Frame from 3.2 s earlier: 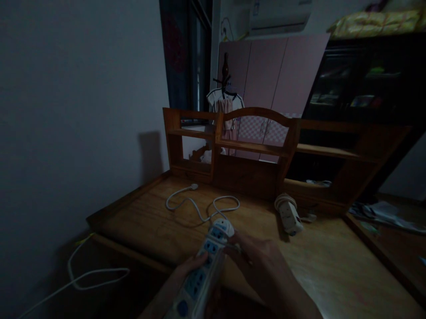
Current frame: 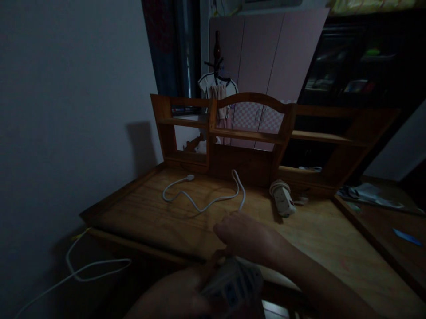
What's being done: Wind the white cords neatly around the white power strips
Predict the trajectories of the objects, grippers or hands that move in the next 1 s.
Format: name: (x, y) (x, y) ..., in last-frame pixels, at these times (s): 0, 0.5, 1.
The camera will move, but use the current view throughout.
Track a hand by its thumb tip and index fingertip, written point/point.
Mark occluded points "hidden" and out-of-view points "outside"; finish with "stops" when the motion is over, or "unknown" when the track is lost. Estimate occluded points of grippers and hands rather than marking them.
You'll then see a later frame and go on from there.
white power strip with blue sockets and cord: (228, 291) (205, 274) (200, 256)
left hand: (225, 306)/(234, 260) (214, 260)/(213, 227) (207, 238)/(205, 223)
right hand: (224, 246)/(222, 242) (217, 220)/(218, 224) (214, 227)/(208, 227)

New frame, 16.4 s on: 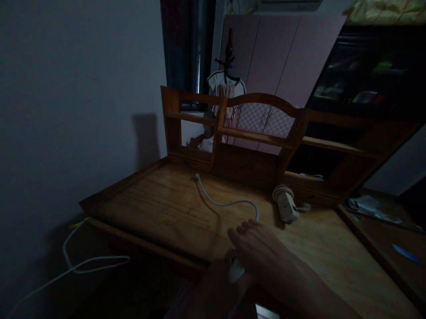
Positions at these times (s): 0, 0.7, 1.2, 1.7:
white power strip with blue sockets and cord: (234, 273) (220, 259) stops
right hand: (243, 262)/(233, 251) (237, 241)/(237, 246) (242, 244)/(243, 254) (243, 245)/(241, 259)

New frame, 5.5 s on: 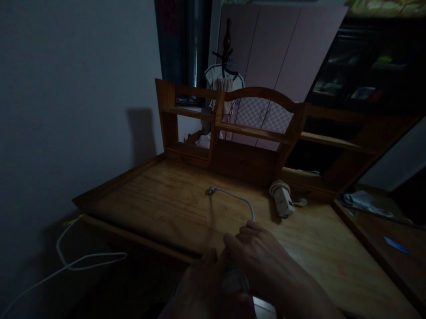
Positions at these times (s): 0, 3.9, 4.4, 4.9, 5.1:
white power strip with blue sockets and cord: (234, 284) (281, 317) (249, 262) (241, 255) (244, 264)
left hand: (238, 281)/(230, 257) (249, 294)/(242, 255) (239, 261)/(241, 254) unknown
right hand: (236, 263)/(230, 255) (248, 259)/(254, 255) (243, 273)/(246, 283) (247, 272)/(242, 264) (250, 269)/(250, 269)

